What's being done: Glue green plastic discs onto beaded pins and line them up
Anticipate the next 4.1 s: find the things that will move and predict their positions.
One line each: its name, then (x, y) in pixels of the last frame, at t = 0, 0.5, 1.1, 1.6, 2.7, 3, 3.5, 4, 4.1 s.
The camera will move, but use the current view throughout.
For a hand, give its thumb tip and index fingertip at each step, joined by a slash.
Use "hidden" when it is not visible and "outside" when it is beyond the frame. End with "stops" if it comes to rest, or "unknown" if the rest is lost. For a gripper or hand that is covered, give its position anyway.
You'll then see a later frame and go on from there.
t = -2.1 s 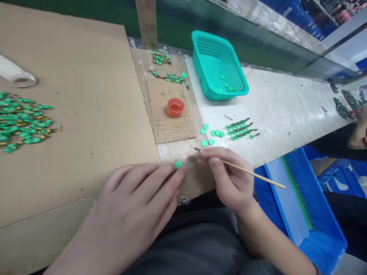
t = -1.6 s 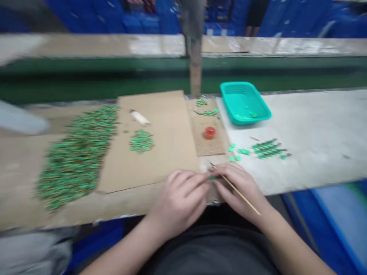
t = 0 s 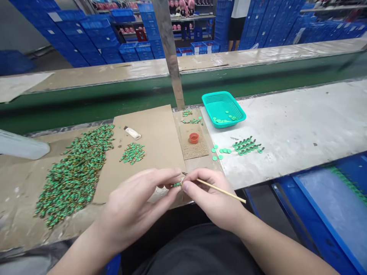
wooden glue applicator stick with needle tip: (214, 187) (230, 200) (229, 155) (227, 160) (226, 157) (218, 155) (230, 149) (223, 149) (216, 149)
green and gold beaded pin: (177, 185) (196, 199) (198, 172) (199, 173) hidden hidden (201, 175) stops
left hand: (175, 187)/(178, 175) (193, 197)/(198, 196) (195, 173)/(197, 173) (197, 174)/(201, 172) (201, 174)/(202, 175) stops
right hand: (179, 186)/(181, 190) (194, 200)/(200, 204) (222, 160)/(222, 151) (214, 169)/(213, 174) (202, 172)/(200, 175) (200, 173)/(198, 176) (206, 166)/(212, 176) (203, 169)/(207, 177) (200, 170)/(204, 178)

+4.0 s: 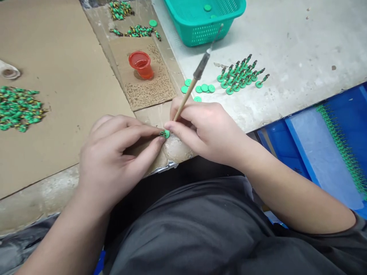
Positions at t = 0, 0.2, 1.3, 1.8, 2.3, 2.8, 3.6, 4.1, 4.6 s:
wooden glue applicator stick with needle tip: (195, 81) (183, 83) (206, 99) (200, 107) (201, 105) (184, 105) (232, 121) (226, 129) (254, 143)
green plastic disc: (166, 134) (166, 135) (170, 134) (169, 136) (171, 137) (169, 139) (166, 143) (173, 159) (232, 94)
green and gold beaded pin: (162, 134) (163, 135) (164, 134) (164, 137) hidden hidden (151, 133) (158, 146) (240, 81)
left hand: (161, 137)/(163, 135) (161, 136)/(162, 136) (159, 136)/(163, 136) (161, 137)/(165, 135) (161, 137)/(167, 136) (159, 135)/(161, 142) (148, 123)/(151, 132) (155, 128)/(162, 147) (242, 73)/(230, 85)
right hand: (160, 125)/(172, 136) (154, 128)/(168, 138) (168, 124)/(178, 139) (163, 133)/(169, 140) (161, 133)/(167, 139) (157, 130)/(160, 138) (196, 132)/(196, 144) (195, 138)/(195, 150) (234, 147)/(227, 158)

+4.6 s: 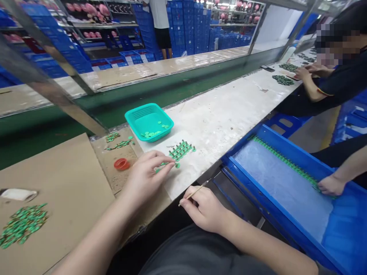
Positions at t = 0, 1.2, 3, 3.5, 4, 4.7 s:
wooden glue applicator stick with needle tip: (195, 192) (206, 179) (107, 149) (107, 151) (109, 157) (130, 200)
green plastic disc: hidden hidden (134, 208) (135, 206) (136, 205) (142, 203)
left hand: (172, 161)/(173, 164) (167, 162)/(165, 164) (127, 229)/(136, 216) unknown
right hand: (180, 201)/(181, 209) (206, 185)/(194, 185) (90, 162)/(109, 168) (91, 164)/(113, 169) (97, 173)/(113, 178) (114, 209)/(124, 213)

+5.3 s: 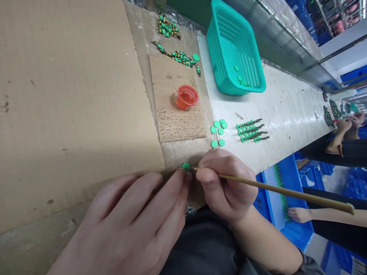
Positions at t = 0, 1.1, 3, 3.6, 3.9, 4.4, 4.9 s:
wooden glue applicator stick with needle tip: (270, 188) (238, 57) (264, 177) (277, 42) (235, 50) (275, 56) (263, 161)
left hand: (170, 219)/(186, 190) (182, 203)/(189, 180) (176, 218)/(187, 191) (181, 205)/(189, 181) (180, 201)/(187, 182) (181, 204)/(188, 182) (174, 213)/(186, 189)
right hand: (200, 174)/(203, 191) (191, 60)/(200, 93) (206, 172)/(208, 184) (217, 46)/(216, 94) (193, 43)/(203, 90) (222, 49)/(220, 92) (205, 165)/(210, 177)

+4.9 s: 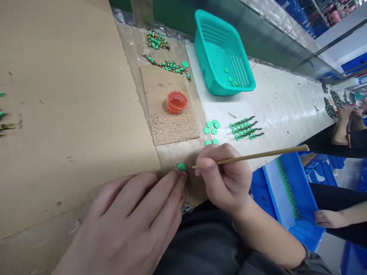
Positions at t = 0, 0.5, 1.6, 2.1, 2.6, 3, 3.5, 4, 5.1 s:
wooden glue applicator stick with needle tip: (248, 157) (242, 157) (287, 69) (217, 59) (218, 60) (270, 126) (245, 160) stops
left hand: (172, 212)/(183, 189) (170, 214)/(183, 191) (173, 206)/(187, 183) (176, 201)/(184, 179) (177, 203)/(184, 182) (172, 208)/(188, 184) (172, 212)/(183, 189) (174, 213)/(184, 190) (171, 211)/(183, 191)
right hand: (194, 164)/(201, 175) (189, 165)/(199, 177) (214, 76)/(214, 101) (173, 62)/(194, 102) (177, 70)/(196, 101) (209, 131)/(211, 144) (191, 166)/(200, 176) stops

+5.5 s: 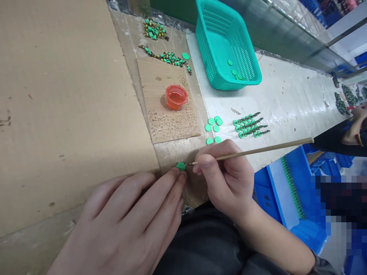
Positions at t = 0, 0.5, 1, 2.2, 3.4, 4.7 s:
wooden glue applicator stick with needle tip: (249, 152) (259, 151) (244, 194) (248, 194) (223, 194) (277, 208)
green plastic disc: (181, 166) (181, 166) (187, 177) (188, 179) (187, 178) (187, 192)
left hand: (168, 214)/(182, 193) (172, 208)/(186, 182) (176, 198)/(186, 186) (176, 202)/(185, 188) (175, 202)/(183, 188) (5, 181)/(29, 175)
right hand: (195, 160)/(199, 170) (211, 155)/(210, 165) (215, 176)/(202, 179) (218, 174)/(211, 179) (201, 175)/(192, 180) (243, 185)/(239, 189)

